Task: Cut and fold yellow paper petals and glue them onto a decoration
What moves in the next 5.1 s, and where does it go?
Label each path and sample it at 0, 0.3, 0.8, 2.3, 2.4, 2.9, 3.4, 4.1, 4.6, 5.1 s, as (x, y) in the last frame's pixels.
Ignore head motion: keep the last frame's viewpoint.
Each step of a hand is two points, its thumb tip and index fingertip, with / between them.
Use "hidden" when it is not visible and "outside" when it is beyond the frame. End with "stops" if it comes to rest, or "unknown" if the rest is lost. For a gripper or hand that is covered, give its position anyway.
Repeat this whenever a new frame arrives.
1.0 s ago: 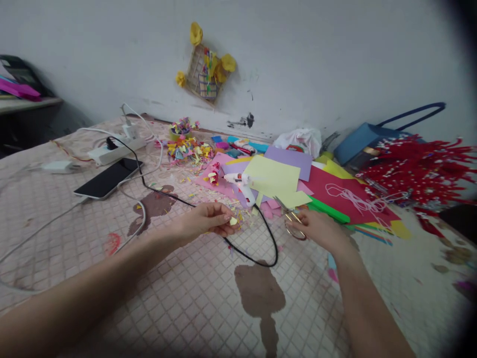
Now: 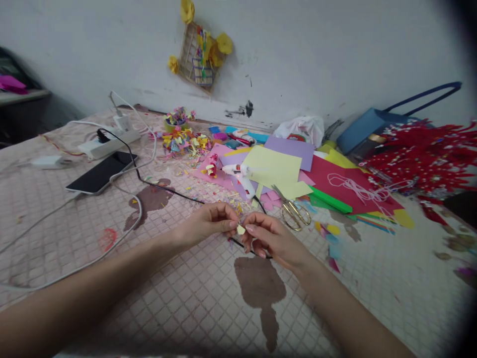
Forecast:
small yellow paper petal: (241, 230) (240, 230) (241, 230) (239, 231) (238, 230) (236, 235) (236, 236) (236, 238) stops
left hand: (240, 224)/(236, 225) (239, 224)/(237, 224) (239, 224)/(237, 225) (241, 230)/(238, 228) (240, 230)/(238, 227) (241, 231)/(238, 231) (241, 232)/(237, 232) (240, 234)/(237, 233) (240, 236)/(238, 236) (240, 236)/(238, 237)
right hand: (245, 226)/(244, 231) (246, 228)/(245, 231) (246, 230)/(246, 232) (246, 235)/(247, 238) (246, 234)/(247, 237) (243, 230)/(244, 227) (242, 234)/(241, 230) (242, 236)/(241, 233) (241, 236)/(239, 237) (239, 238)/(238, 239)

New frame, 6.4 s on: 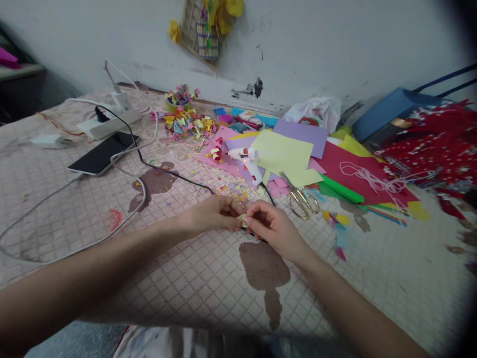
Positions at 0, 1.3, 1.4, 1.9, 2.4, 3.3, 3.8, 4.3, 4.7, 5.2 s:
small yellow paper petal: (243, 220) (241, 216) (241, 216) (243, 216) (245, 216) (245, 223) (236, 240) (230, 244) (230, 245) (235, 243)
left hand: (245, 226)/(245, 220) (250, 227)/(246, 220) (250, 226)/(246, 219) (248, 222)/(243, 216) (249, 221)/(244, 209) (246, 220)/(248, 218) (234, 238)/(235, 237) (227, 238)/(231, 242) (228, 238)/(231, 245) (229, 243)/(232, 247)
right hand: (246, 220)/(249, 223) (244, 218)/(247, 214) (244, 216)/(247, 213) (250, 207)/(248, 214) (252, 207)/(249, 221) (249, 219)/(253, 225) (238, 234)/(243, 239) (239, 242)/(238, 247) (240, 246)/(237, 250) (250, 254)/(240, 259)

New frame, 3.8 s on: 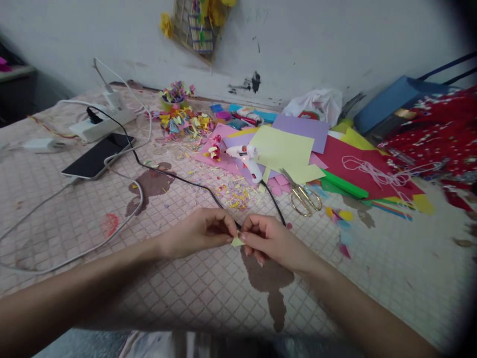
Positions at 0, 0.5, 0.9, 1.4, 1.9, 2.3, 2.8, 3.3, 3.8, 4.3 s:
left hand: (234, 241)/(236, 239) (227, 240)/(232, 244) (228, 240)/(232, 247) (230, 245)/(233, 249) (231, 242)/(233, 249) (228, 241)/(232, 246) (228, 239)/(231, 246) (228, 241)/(229, 245) (228, 241)/(229, 246) (229, 236)/(229, 241)
right hand: (238, 235)/(244, 240) (239, 244)/(239, 249) (241, 247)/(238, 252) (251, 256)/(241, 261) (250, 255)/(241, 260) (250, 256)/(240, 258) (250, 256)/(241, 258) (252, 257)/(238, 255) stops

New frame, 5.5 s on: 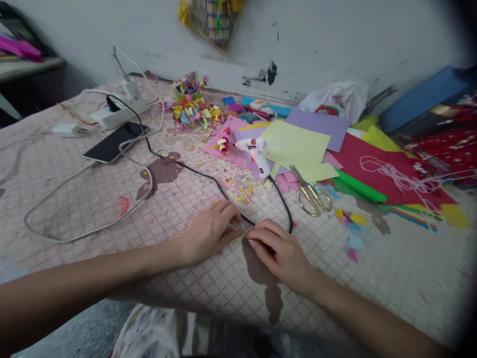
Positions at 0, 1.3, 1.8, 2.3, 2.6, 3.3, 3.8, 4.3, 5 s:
small yellow paper petal: (244, 235) (235, 237) (265, 201) (260, 203) (261, 206) (258, 210) (258, 209) (256, 208) (255, 209)
left hand: (235, 232)/(239, 225) (235, 231)/(237, 224) (268, 207)/(263, 215) (262, 205)/(257, 217) (262, 206)/(258, 219) (259, 210)/(250, 220) (264, 218)/(255, 223) stops
right hand: (254, 242)/(245, 241) (245, 238)/(245, 240) (270, 206)/(271, 209) (268, 204)/(266, 211) (263, 206)/(266, 215) (261, 205)/(262, 216) (262, 203)/(264, 214) (262, 207)/(263, 217) (261, 208)/(263, 217)

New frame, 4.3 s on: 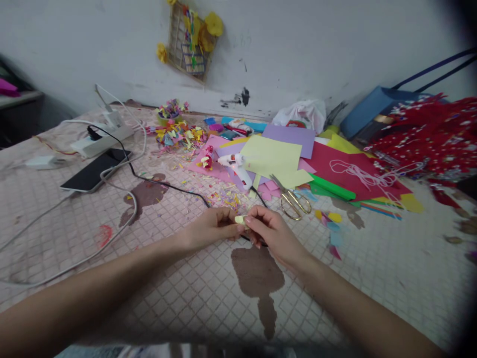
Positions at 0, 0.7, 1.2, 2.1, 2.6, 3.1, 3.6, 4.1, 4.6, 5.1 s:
left hand: (247, 229)/(240, 231) (245, 230)/(241, 231) (245, 225)/(239, 229) (244, 231)/(240, 224) (240, 220)/(240, 216) (241, 223)/(241, 216) (242, 223)/(241, 218) (242, 222)/(238, 216) (245, 225)/(239, 219) (244, 224)/(237, 221)
right hand: (245, 218)/(248, 227) (244, 219)/(248, 228) (245, 218)/(247, 227) (249, 219)/(247, 225) (247, 223)/(244, 224) (246, 225)/(239, 227) (244, 222)/(243, 226) (245, 216)/(243, 217) stops

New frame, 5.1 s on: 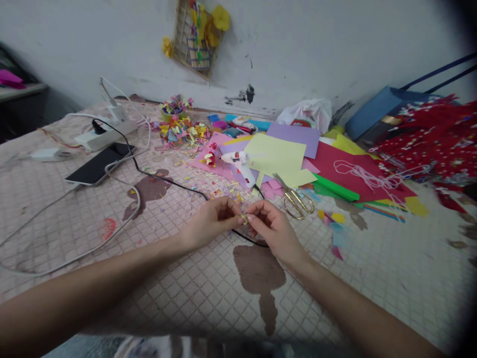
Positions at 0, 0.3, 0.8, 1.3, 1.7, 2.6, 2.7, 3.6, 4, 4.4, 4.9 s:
small yellow paper petal: (244, 219) (243, 220) (242, 220) (238, 215) (237, 217) (241, 223) (242, 221) (235, 203) (217, 187) (209, 184) (207, 183)
white hot glue gun: (239, 162) (239, 162) (239, 162) (239, 162) (239, 162) (239, 162) (239, 162) (239, 162) (238, 161) (237, 159) (254, 170)
left hand: (248, 222)/(241, 218) (245, 217)/(240, 221) (245, 218)/(239, 214) (248, 221)/(241, 215) (247, 223)/(242, 213) (246, 217)/(242, 214) (245, 217)/(241, 213) (236, 203)/(229, 198) (217, 187)/(211, 184) (209, 186)/(205, 182) (206, 185)/(204, 180)
right hand: (248, 216)/(249, 216) (247, 216)/(248, 217) (245, 219)/(247, 218) (245, 217)/(246, 214) (243, 219)/(244, 216) (244, 217)/(246, 222) (245, 215)/(246, 221) (260, 202)/(258, 207) (247, 179)/(250, 168) (236, 171)/(237, 169) (250, 188)/(244, 179)

